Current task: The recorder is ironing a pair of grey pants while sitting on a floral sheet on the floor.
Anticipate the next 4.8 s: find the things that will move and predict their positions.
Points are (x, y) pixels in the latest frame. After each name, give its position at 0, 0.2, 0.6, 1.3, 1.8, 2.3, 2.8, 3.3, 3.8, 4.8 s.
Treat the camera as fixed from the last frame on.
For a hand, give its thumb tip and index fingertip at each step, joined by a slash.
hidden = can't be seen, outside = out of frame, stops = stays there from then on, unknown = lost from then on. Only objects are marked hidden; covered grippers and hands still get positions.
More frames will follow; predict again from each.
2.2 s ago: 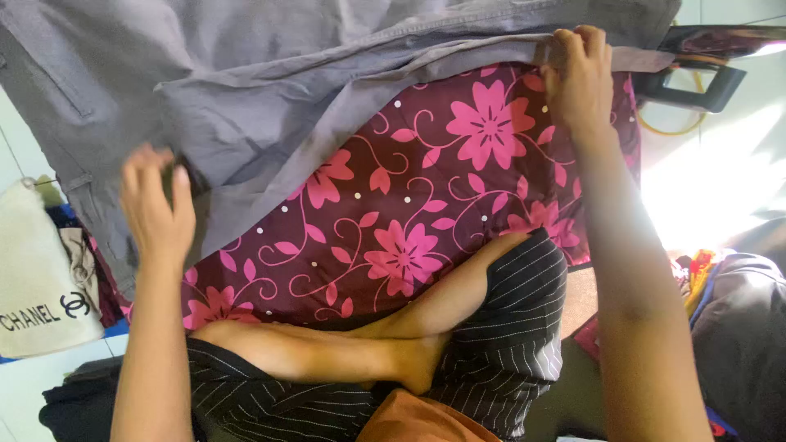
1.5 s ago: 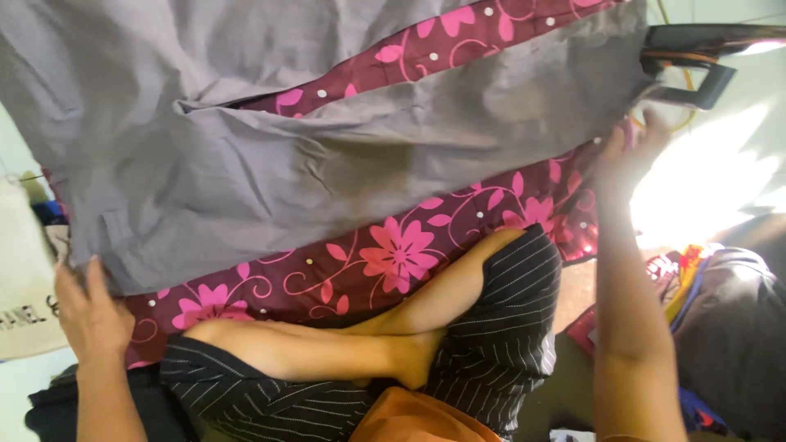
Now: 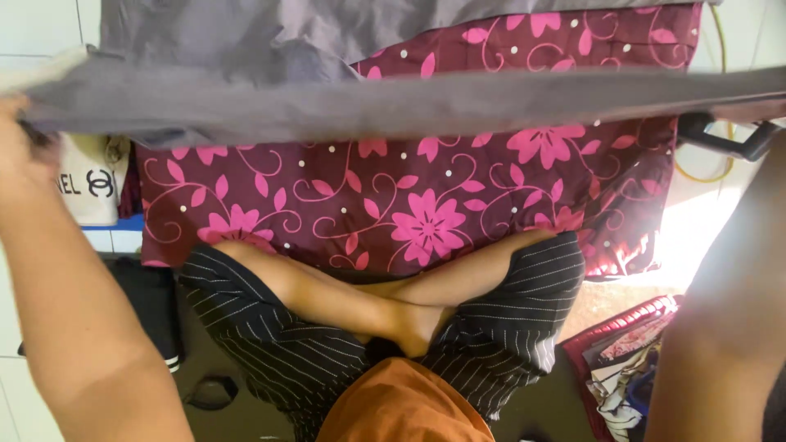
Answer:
grey pants: (362, 104) (370, 111) (365, 127) (369, 124) (352, 118) (345, 106) (344, 112) (344, 111) (348, 114) (331, 109)
left hand: (28, 98)/(38, 92) (74, 145)/(44, 137) (169, 190)/(185, 190) (153, 172)/(164, 160) (130, 177)/(94, 169) (232, 171)/(236, 171) (247, 154)/(257, 163) (185, 153)/(206, 160) (227, 161)/(205, 122) (308, 57)/(289, 56)

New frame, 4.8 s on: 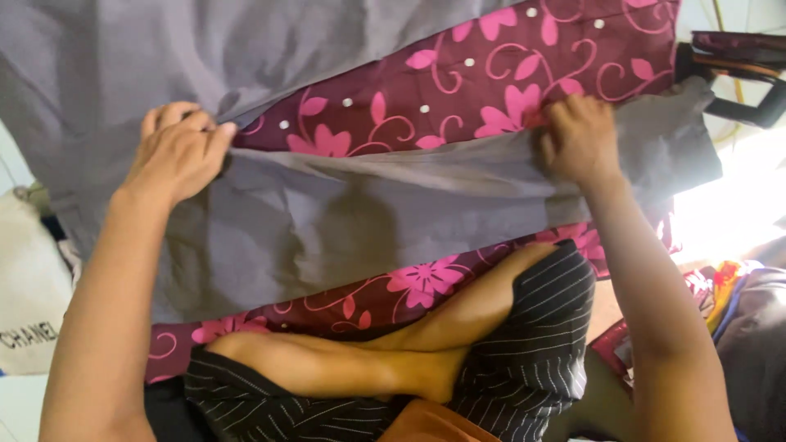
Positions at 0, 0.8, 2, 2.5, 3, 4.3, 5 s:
grey pants: (276, 190) (274, 184) (287, 169) (296, 160) (272, 160) stops
yellow and black iron: (737, 76) (737, 76) (737, 76) (737, 76) (725, 79) (655, 129) (609, 134)
left hand: (233, 144)/(215, 144) (195, 146)/(188, 148) (356, 253)/(337, 211) (314, 162)/(289, 117) (342, 173)/(321, 131) (341, 208)/(305, 187) (342, 206)/(308, 186)
right hand: (549, 134)/(556, 117) (579, 89)/(583, 82) (593, 126)/(616, 92) (568, 119)/(586, 82) (732, 101)/(763, 102) (651, 109)/(686, 117) (606, 116)/(636, 121)

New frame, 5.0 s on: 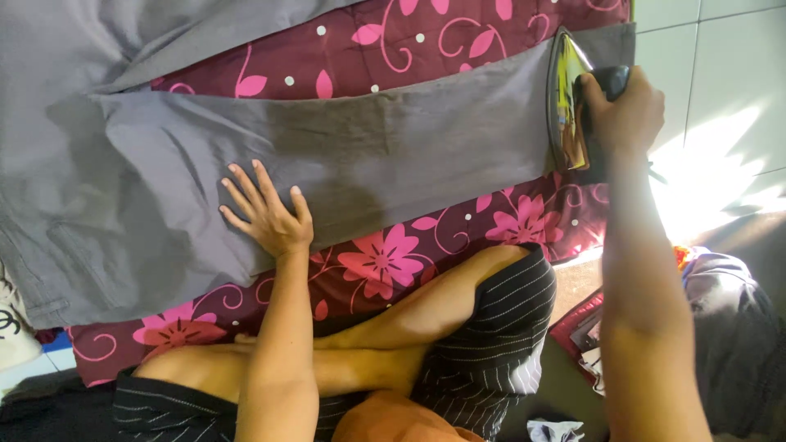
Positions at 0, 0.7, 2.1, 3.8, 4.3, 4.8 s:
yellow and black iron: (583, 108) (509, 141) (559, 154) hidden hidden hidden
left hand: (294, 185)/(253, 162) (296, 189)/(255, 165) (297, 184)/(257, 162) (294, 256)/(278, 220) (291, 253)/(274, 217) (287, 258)/(267, 230)
right hand: (584, 86)/(616, 93) (494, 137)/(526, 124) (552, 150)/(580, 149) unknown

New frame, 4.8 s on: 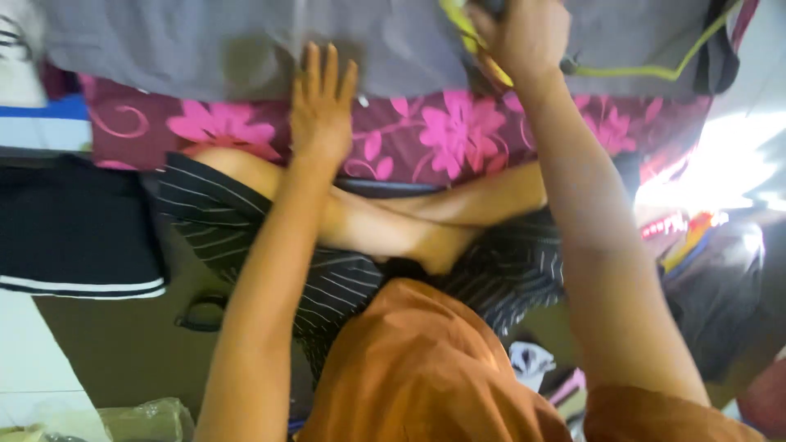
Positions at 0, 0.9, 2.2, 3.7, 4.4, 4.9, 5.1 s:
grey pants: (276, 31) outside outside outside outside outside outside
yellow and black iron: hidden outside (521, 40) (619, 109) (636, 86) (652, 86) (695, 62)
left hand: (349, 105)/(352, 57) (421, 115)/(420, 101) (374, 121)/(376, 109) (438, 133)/(435, 60) (436, 124)/(464, 88) outside outside

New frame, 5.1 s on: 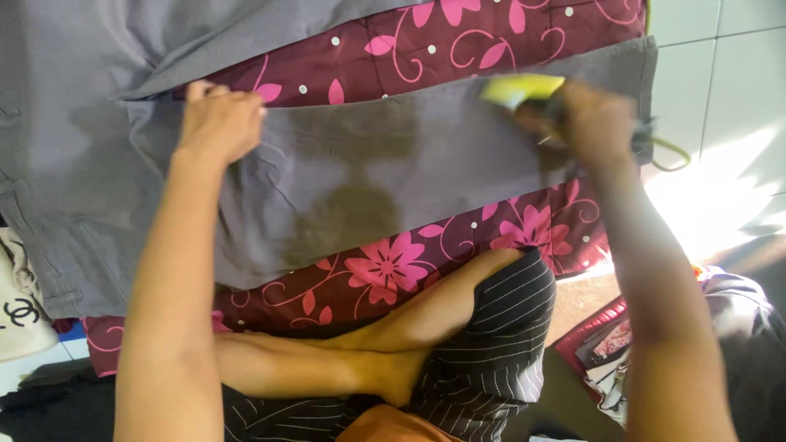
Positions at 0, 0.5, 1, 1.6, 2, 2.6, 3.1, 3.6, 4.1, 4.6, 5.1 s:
grey pants: (221, 135) (222, 136) (210, 136) (183, 123) (196, 114) (192, 114) (177, 124) (231, 114) (237, 123) stops
yellow and black iron: (553, 110) (443, 163) (353, 142) (261, 131) (281, 131) (225, 115) (430, 114) (287, 154) (324, 178) (344, 201) (361, 165)
left hand: (267, 111)/(260, 107) (214, 108)/(204, 108) (169, 105)/(164, 99) (128, 142)/(93, 147) (143, 160)/(131, 166) (139, 159)/(130, 163) (135, 191)/(116, 188) (292, 237)/(311, 233) (288, 243)/(288, 240) (254, 249)/(252, 243) (326, 229)/(334, 236)
right hand: (535, 136)/(565, 110) (425, 189)/(433, 159) (327, 161)/(342, 128) (229, 147)/(242, 113) (256, 140)/(279, 106) (201, 118)/(221, 85) (403, 111)/(443, 95) (262, 159)/(283, 132) (302, 193)/(318, 164) (322, 226)/(332, 192) (336, 192)/(352, 159)

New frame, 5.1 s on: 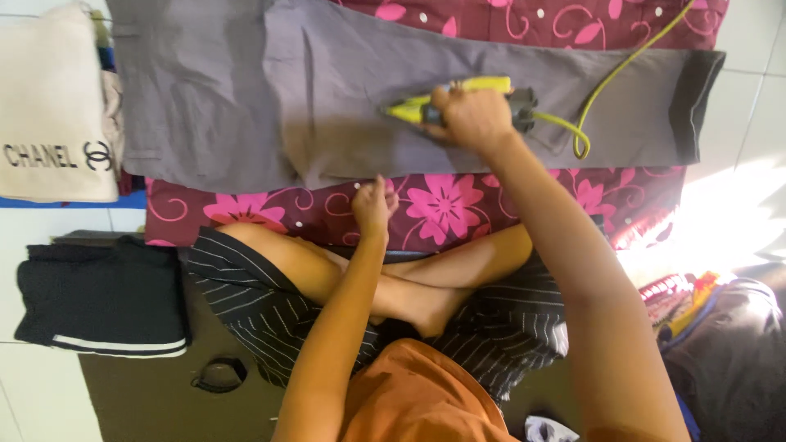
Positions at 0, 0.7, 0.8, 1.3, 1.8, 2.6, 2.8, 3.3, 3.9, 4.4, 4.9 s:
grey pants: (332, 55) (332, 61) (327, 60) (327, 63) (329, 60) (325, 61) (333, 53) (332, 50) (342, 44) (336, 33) (334, 38)
yellow and black iron: (452, 110) (472, 117) (475, 118) (474, 128) (394, 137) (387, 140) (391, 140) (386, 96) (346, 74) (341, 51) (310, 44)
left hand: (379, 179)/(383, 188) (396, 177)/(396, 183) (398, 179)/(398, 181) (351, 177)/(356, 185) (283, 176)/(296, 167) (186, 153)/(180, 141) (136, 155)/(157, 146) (122, 163)/(131, 159) (92, 133)/(76, 137) (113, 104)/(114, 109) (73, 34)/(51, 32)
right hand: (422, 130)/(446, 103) (445, 128)/(472, 101) (448, 131)/(475, 106) (448, 137)/(475, 118) (366, 152)/(386, 128) (361, 150)/(385, 126) (363, 155)/(384, 132) (358, 93)/(390, 82) (328, 67)/(358, 53) (321, 39)/(353, 23) (289, 53)/(317, 33)

